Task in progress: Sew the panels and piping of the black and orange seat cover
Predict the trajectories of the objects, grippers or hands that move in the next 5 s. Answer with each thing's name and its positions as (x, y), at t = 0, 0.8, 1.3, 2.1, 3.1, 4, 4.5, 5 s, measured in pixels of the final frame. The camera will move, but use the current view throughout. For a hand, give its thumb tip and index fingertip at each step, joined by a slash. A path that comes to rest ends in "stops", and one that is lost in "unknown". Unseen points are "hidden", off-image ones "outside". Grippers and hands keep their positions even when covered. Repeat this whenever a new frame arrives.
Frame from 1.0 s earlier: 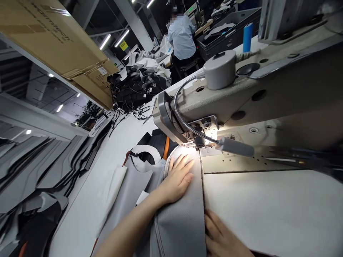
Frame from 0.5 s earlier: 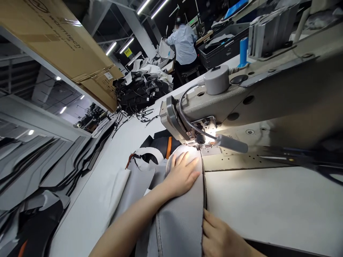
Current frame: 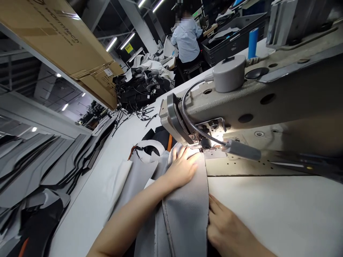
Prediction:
black and orange seat cover with grey backing: (163, 207) (159, 216) (159, 185) (164, 212) (157, 189) (153, 185) (156, 187) (156, 172)
left hand: (198, 167)/(200, 155) (194, 182)/(195, 165) (202, 178)/(199, 160) (193, 165)/(186, 151) (197, 213)/(198, 175) (187, 187)/(199, 166) (196, 199)/(199, 173) (195, 176)/(199, 155)
right hand: (205, 223)/(198, 222) (182, 236)/(179, 236) (206, 227)/(199, 226) (219, 216)/(210, 213) (208, 199)/(201, 190) (206, 227)/(196, 219) (216, 213)/(205, 212) (214, 189)/(198, 180)

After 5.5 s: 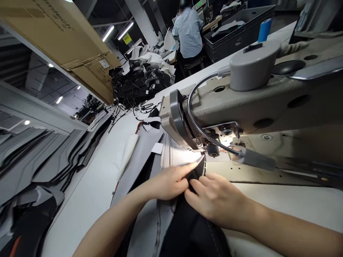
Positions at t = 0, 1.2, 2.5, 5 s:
black and orange seat cover with grey backing: (158, 207) (156, 179) (147, 169) hidden
left hand: (185, 180)/(201, 162) (197, 176)/(203, 160) (173, 181)/(181, 160) unknown
right hand: (197, 196)/(198, 199) (224, 182)/(205, 174) (200, 206)/(192, 194) unknown

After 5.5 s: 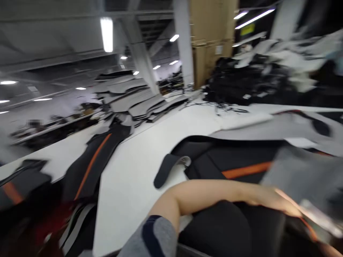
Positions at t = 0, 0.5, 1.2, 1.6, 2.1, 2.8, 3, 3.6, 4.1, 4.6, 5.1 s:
black and orange seat cover with grey backing: (247, 168) (246, 176) (261, 177) (263, 179) (253, 177) (253, 177) (250, 176) (249, 174) (247, 172) (250, 171) (254, 173)
left hand: (294, 211)/(307, 222) (304, 225)/(308, 231) (321, 224)/(336, 244) (334, 233)/outside (316, 247)/(322, 242) outside/(331, 250) outside/(322, 243) (318, 254)/(324, 255) (322, 253)/(321, 244) (316, 245)/(323, 244) (327, 253)/(324, 249)

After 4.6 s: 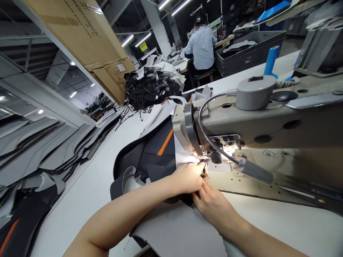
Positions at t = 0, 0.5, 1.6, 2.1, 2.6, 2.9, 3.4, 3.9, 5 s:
black and orange seat cover with grey backing: (161, 158) (161, 159) (158, 161) (156, 170) (153, 175) (155, 171) (158, 177) (158, 171) (159, 164)
left hand: (197, 177)/(202, 172) (199, 178)/(201, 175) (212, 219)/(217, 193) (138, 235)/outside (196, 218)/(208, 203) (190, 185)/(199, 189) (198, 199)/(208, 187) (194, 188)/(205, 183) (194, 197)/(202, 191)
right hand: (199, 196)/(192, 186) (199, 193)/(192, 187) (210, 191)/(197, 187) (196, 213)/(178, 204) (183, 239)/(171, 228) (184, 244)/(174, 227) (207, 250)/(192, 238) (211, 244)/(191, 225) (199, 229)/(187, 208)

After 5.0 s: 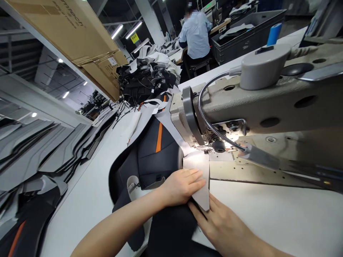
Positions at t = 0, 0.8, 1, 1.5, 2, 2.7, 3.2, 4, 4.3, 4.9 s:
black and orange seat cover with grey backing: (159, 158) (160, 149) (160, 147) (161, 139) (161, 140) (161, 141) (137, 175) (132, 183) stops
left hand: (196, 188)/(204, 181) (200, 171)/(203, 173) (199, 167)/(204, 168) (199, 150)/(202, 152) unknown
right hand: (203, 219)/(189, 199) (204, 201)/(195, 187) (203, 198)/(196, 183) (203, 196)/(195, 183) (203, 196)/(195, 184) (204, 209)/(192, 206) (182, 188)/(186, 186) (172, 184)/(180, 184) (173, 180)/(180, 181) unknown

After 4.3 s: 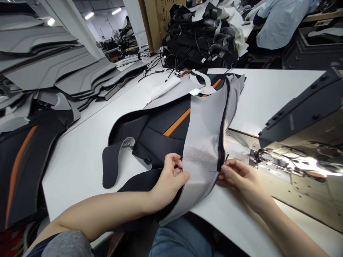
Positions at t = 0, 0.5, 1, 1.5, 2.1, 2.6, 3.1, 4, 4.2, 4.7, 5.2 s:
black and orange seat cover with grey backing: (170, 141) (171, 142) (175, 144) (173, 164) (167, 169) (184, 170) (184, 155) (187, 162) (189, 167) (194, 164) (192, 158)
left hand: (192, 173)/(179, 159) (230, 201)/(260, 195) (215, 181)/(229, 193) (184, 221)/(179, 219) (213, 159)/(205, 159) (221, 185)/(222, 186) (233, 167)/(231, 164) (250, 166)/(250, 160) (253, 170)/(252, 164) (255, 166)/(251, 164) (253, 169)/(247, 165)

